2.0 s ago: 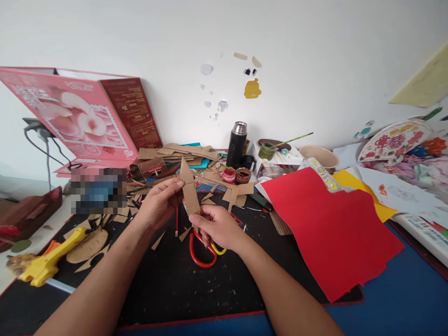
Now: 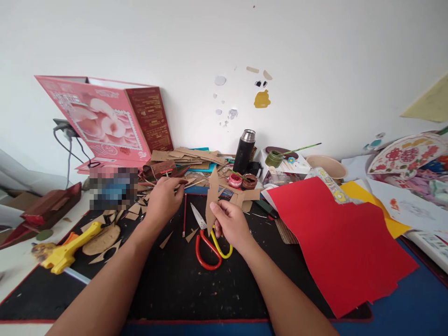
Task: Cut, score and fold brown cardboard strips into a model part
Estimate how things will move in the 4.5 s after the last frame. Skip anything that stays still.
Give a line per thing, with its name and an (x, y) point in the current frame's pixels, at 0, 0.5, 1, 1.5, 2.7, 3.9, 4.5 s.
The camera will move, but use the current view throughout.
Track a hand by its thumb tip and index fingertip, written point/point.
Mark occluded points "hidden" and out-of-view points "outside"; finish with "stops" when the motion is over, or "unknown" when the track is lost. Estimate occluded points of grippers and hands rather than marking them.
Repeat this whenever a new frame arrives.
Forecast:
pointed scored cardboard strip: (212, 199) (210, 198) (223, 190) (228, 189) (220, 191) (217, 194) (212, 197)
boat-shaped cardboard model part: hidden hidden hidden (210, 212) (198, 204) (200, 214) (197, 224)
scissors with red and yellow handles: (209, 240) (209, 240) (209, 240) (209, 240) (210, 240) (189, 247) (189, 247)
left hand: (187, 185)/(190, 185) (185, 189)/(192, 189) (203, 198)/(213, 195) (205, 197)/(204, 204) (200, 230)/(206, 230) (194, 201)/(183, 204) (195, 194)/(190, 198)
right hand: (207, 201)/(215, 217) (205, 203)/(214, 218) (218, 194)/(222, 211) (223, 190)/(225, 208) (216, 197)/(220, 214) (213, 200)/(218, 216) (210, 203)/(215, 218)

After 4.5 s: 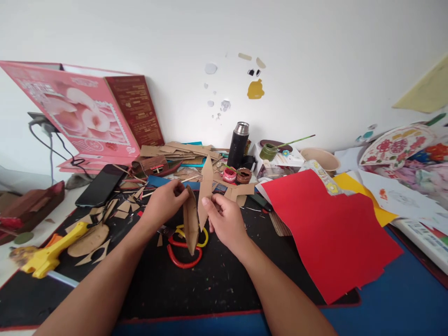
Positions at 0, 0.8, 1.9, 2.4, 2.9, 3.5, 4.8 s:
pointed scored cardboard strip: (205, 192) (198, 199) (193, 205) (193, 206) (194, 207) (188, 207) (185, 197)
boat-shaped cardboard model part: (190, 220) (174, 229) (183, 220) (185, 213) (189, 209) (191, 206) (188, 198)
left hand: (188, 190)/(183, 194) (196, 202)/(193, 199) (195, 182)/(197, 185) (185, 175)/(194, 182) (188, 177)/(200, 180) (200, 184)/(203, 180) (199, 188)/(198, 189)
right hand: (202, 198)/(208, 213) (195, 205)/(199, 217) (191, 211)/(198, 224) (191, 212)/(200, 226) (188, 215)/(202, 228) (187, 214)/(195, 223) (205, 192)/(208, 202)

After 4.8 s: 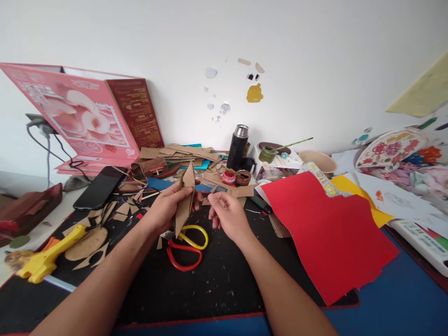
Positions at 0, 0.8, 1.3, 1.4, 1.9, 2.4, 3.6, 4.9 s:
pointed scored cardboard strip: (185, 199) (206, 207) (205, 204) (204, 205) (207, 205) (210, 199) (209, 192) (201, 189)
boat-shaped cardboard model part: (188, 200) (205, 204) (204, 202) (204, 202) (206, 201) (209, 196) (208, 189) (202, 185)
left hand: (199, 190)/(198, 191) (211, 212)/(211, 209) (205, 210)/(204, 214) (205, 210)/(203, 216) (208, 212)/(201, 217) (201, 211)/(205, 205) (202, 194)/(197, 195) (193, 185)/(187, 196)
right hand: (205, 193)/(207, 203) (224, 182)/(228, 199) (224, 182)/(227, 197) (224, 183)/(226, 196) (219, 186)/(224, 199) (226, 181)/(231, 197) (222, 183)/(228, 207) (217, 189)/(215, 195)

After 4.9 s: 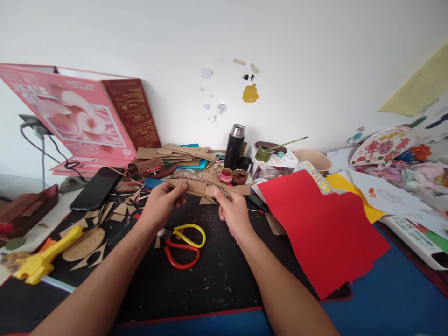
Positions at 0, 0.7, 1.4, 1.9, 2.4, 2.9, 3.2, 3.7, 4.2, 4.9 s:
pointed scored cardboard strip: (198, 189) (189, 194) (188, 194) (189, 194) (190, 194) (192, 195) (192, 194) (193, 198) (191, 197) (189, 197)
boat-shaped cardboard model part: (199, 185) (190, 190) (189, 190) (190, 191) (191, 191) (193, 191) (193, 190) (194, 194) (193, 193) (190, 194)
left hand: (190, 185)/(184, 196) (181, 176)/(185, 176) (177, 176)/(182, 174) (179, 177)/(181, 178) (181, 177)/(183, 178) (187, 180)/(187, 182) (191, 185)/(188, 180) (192, 188)/(187, 182) (189, 185)/(186, 176) (176, 175)/(183, 175)
right hand: (214, 188)/(212, 194) (197, 199)/(205, 211) (197, 200)/(204, 212) (197, 201)/(203, 211) (198, 201)/(204, 212) (197, 201)/(203, 212) (198, 201)/(204, 212) (199, 202)/(204, 211) (198, 204)/(202, 213) (194, 205)/(201, 215)

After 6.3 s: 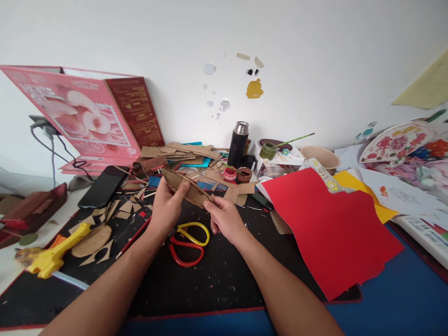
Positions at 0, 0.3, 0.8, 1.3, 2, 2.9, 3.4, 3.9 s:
left hand: (190, 180)/(183, 177) (193, 182)/(184, 177) (185, 177)/(175, 175) (184, 179)/(175, 174) (186, 180)/(178, 178) (184, 178)/(176, 176) (185, 179)/(177, 177) (169, 170)/(171, 171)
right hand: (200, 199)/(207, 210) (201, 200)/(207, 209) (211, 187)/(210, 204) (204, 195)/(207, 207) (204, 196)/(204, 208) (205, 195)/(207, 210) (203, 195)/(209, 213) (202, 198)/(204, 212)

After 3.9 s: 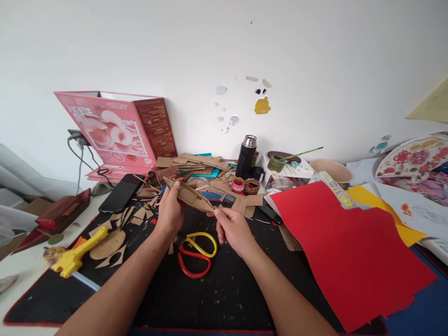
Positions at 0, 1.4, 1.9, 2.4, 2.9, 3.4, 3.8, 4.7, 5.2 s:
pointed scored cardboard strip: (190, 197) (194, 242) (192, 239) (195, 238) (196, 240) (198, 238) (201, 240) (180, 208) (184, 210)
boat-shaped cardboard model part: (191, 192) (197, 243) (196, 241) (198, 241) (199, 242) (201, 240) (204, 243) (184, 210) (188, 212)
left hand: (181, 180)/(182, 180) (218, 213)/(219, 217) (216, 212)/(216, 218) (218, 208)/(218, 219) (223, 208)/(221, 223) (224, 206)/(223, 216) (225, 213)/(224, 218) (191, 181)/(191, 187) (194, 184)/(194, 191)
right hand: (211, 208)/(213, 222) (218, 202)/(216, 208) (220, 201)/(217, 208) (219, 202)/(216, 208) (219, 202)/(212, 205) (220, 199)/(215, 207) (220, 200)/(217, 206) (183, 270)/(191, 247) (193, 260)/(195, 247)

